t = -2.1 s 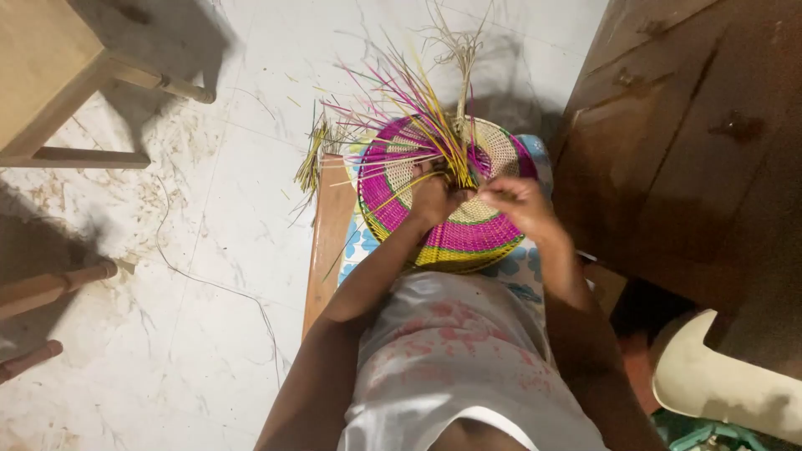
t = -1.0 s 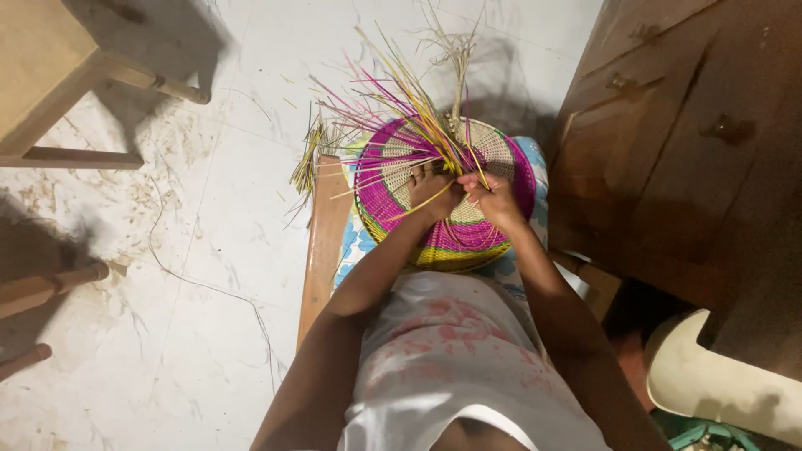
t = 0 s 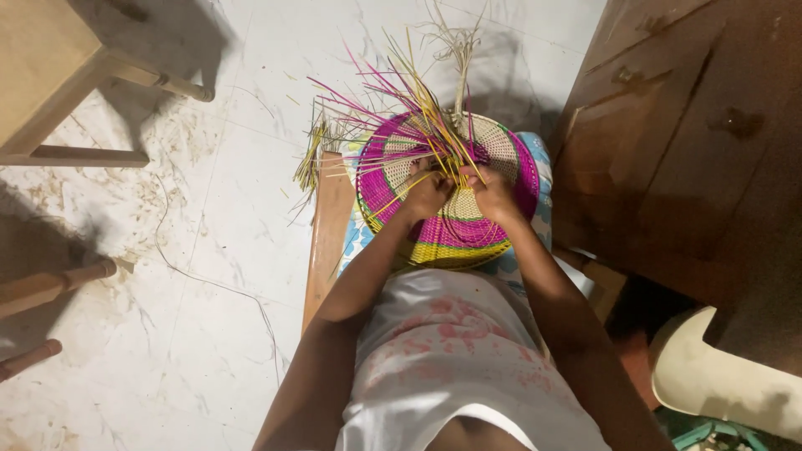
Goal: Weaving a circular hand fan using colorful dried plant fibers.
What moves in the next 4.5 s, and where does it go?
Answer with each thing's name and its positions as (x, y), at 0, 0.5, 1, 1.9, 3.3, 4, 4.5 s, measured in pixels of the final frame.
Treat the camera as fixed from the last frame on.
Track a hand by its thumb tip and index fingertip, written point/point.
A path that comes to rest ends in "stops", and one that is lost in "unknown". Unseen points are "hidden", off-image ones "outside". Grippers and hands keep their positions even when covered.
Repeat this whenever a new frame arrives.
left hand: (452, 177)/(445, 188) (465, 190)/(456, 182) (458, 183)/(455, 186) (459, 180)/(454, 181) (458, 181)/(459, 177) (468, 190)/(447, 164) (466, 189)/(460, 174)
right hand: (472, 181)/(460, 172) (482, 166)/(470, 156) (474, 181)/(459, 173) (457, 181)/(458, 183) (456, 196)/(458, 183) (545, 164)/(545, 158) (457, 193)/(460, 176)

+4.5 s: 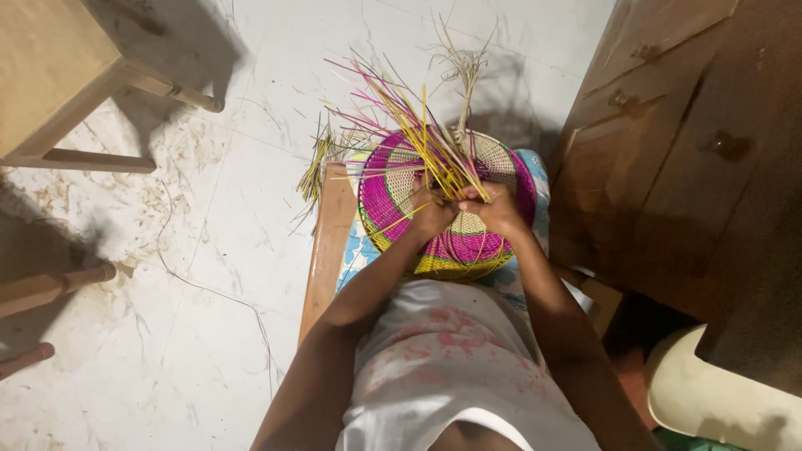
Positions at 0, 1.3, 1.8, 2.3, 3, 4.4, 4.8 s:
left hand: (467, 204)/(461, 189) (479, 200)/(464, 194) (481, 204)/(463, 193) (465, 205)/(459, 201) (487, 203)/(463, 195) (472, 208)/(459, 203) (469, 210)/(461, 207)
right hand: (458, 207)/(461, 190) (478, 185)/(488, 175) (482, 185)/(480, 179) (464, 204)/(464, 192) (500, 181)/(502, 164) (484, 213)/(487, 211) (485, 210)/(483, 204)

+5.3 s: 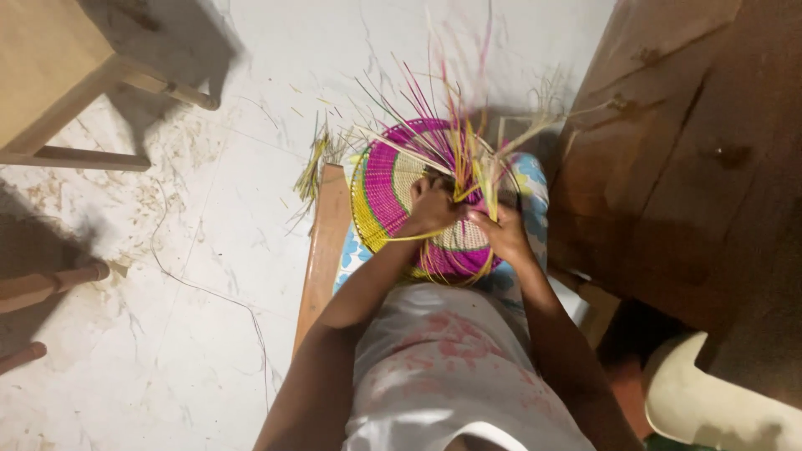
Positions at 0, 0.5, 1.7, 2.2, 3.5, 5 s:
right hand: (466, 214)/(469, 207) (476, 208)/(477, 198) (505, 220)/(500, 213) (489, 221)/(484, 214) (516, 231)/(524, 225) (497, 210)/(499, 203)

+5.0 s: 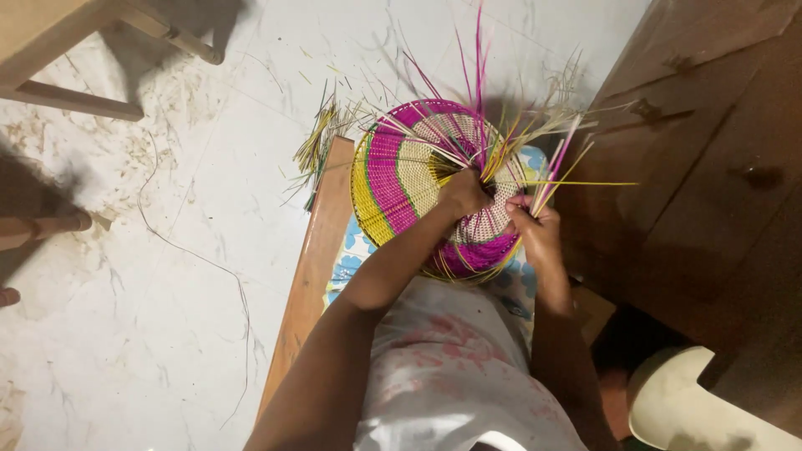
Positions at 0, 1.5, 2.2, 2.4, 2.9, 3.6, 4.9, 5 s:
left hand: (491, 204)/(477, 191) (495, 201)/(479, 197) (486, 202)/(471, 201) (493, 198)/(476, 197) (491, 200)/(475, 201) (491, 199)/(477, 208) (487, 197)/(477, 196) (486, 197)/(476, 195)
right hand: (507, 205)/(510, 198) (504, 193)/(512, 192) (493, 209)/(501, 205) (525, 197)/(534, 194) (496, 196)/(490, 190) (486, 205)/(486, 197) (502, 195)/(496, 193) (499, 196)/(495, 195)

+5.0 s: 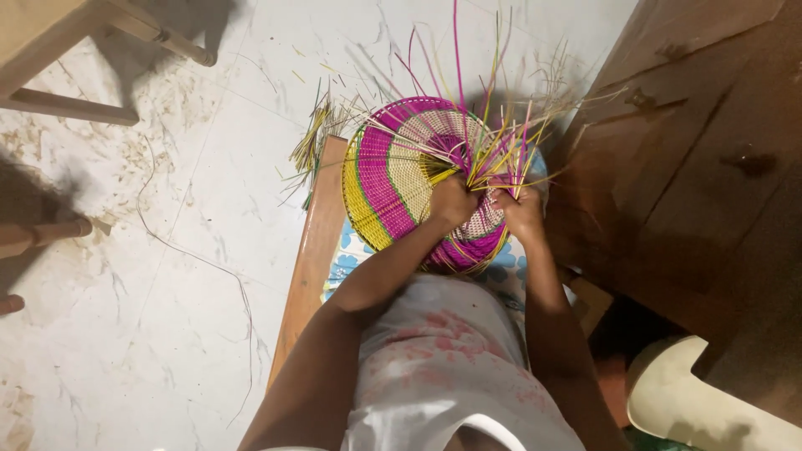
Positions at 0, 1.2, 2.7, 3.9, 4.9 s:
left hand: (480, 193)/(471, 191) (482, 184)/(469, 188) (487, 184)/(477, 184) (485, 187)/(471, 190) (491, 174)/(475, 179)
right hand: (494, 191)/(489, 190) (498, 188)/(492, 182) (491, 189)/(488, 189) (491, 185)/(491, 185) (517, 176)/(523, 180)

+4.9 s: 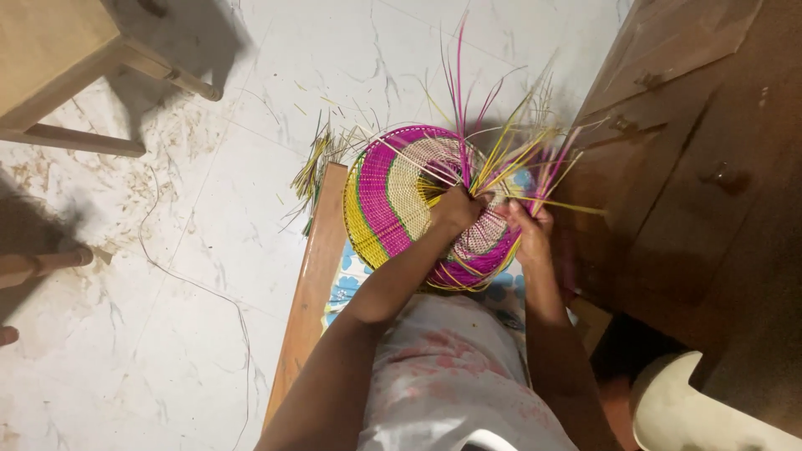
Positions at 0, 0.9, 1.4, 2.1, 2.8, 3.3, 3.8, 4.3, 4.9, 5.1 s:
left hand: (484, 200)/(470, 204) (472, 194)/(473, 186) (478, 191)/(463, 189) (461, 185)/(446, 178) (460, 187)/(444, 178) (465, 193)/(441, 177) (456, 190)/(440, 178) (470, 197)/(468, 188) (460, 179)/(461, 193) (460, 184)/(453, 194)
right hand: (509, 201)/(515, 204) (473, 203)/(477, 195) (488, 195)/(499, 197) (471, 195)/(475, 194) (476, 197)/(481, 190) (496, 175)/(502, 169) (476, 185)/(481, 183) (477, 178)/(484, 177) (471, 187)/(469, 182) (475, 178)/(483, 172)

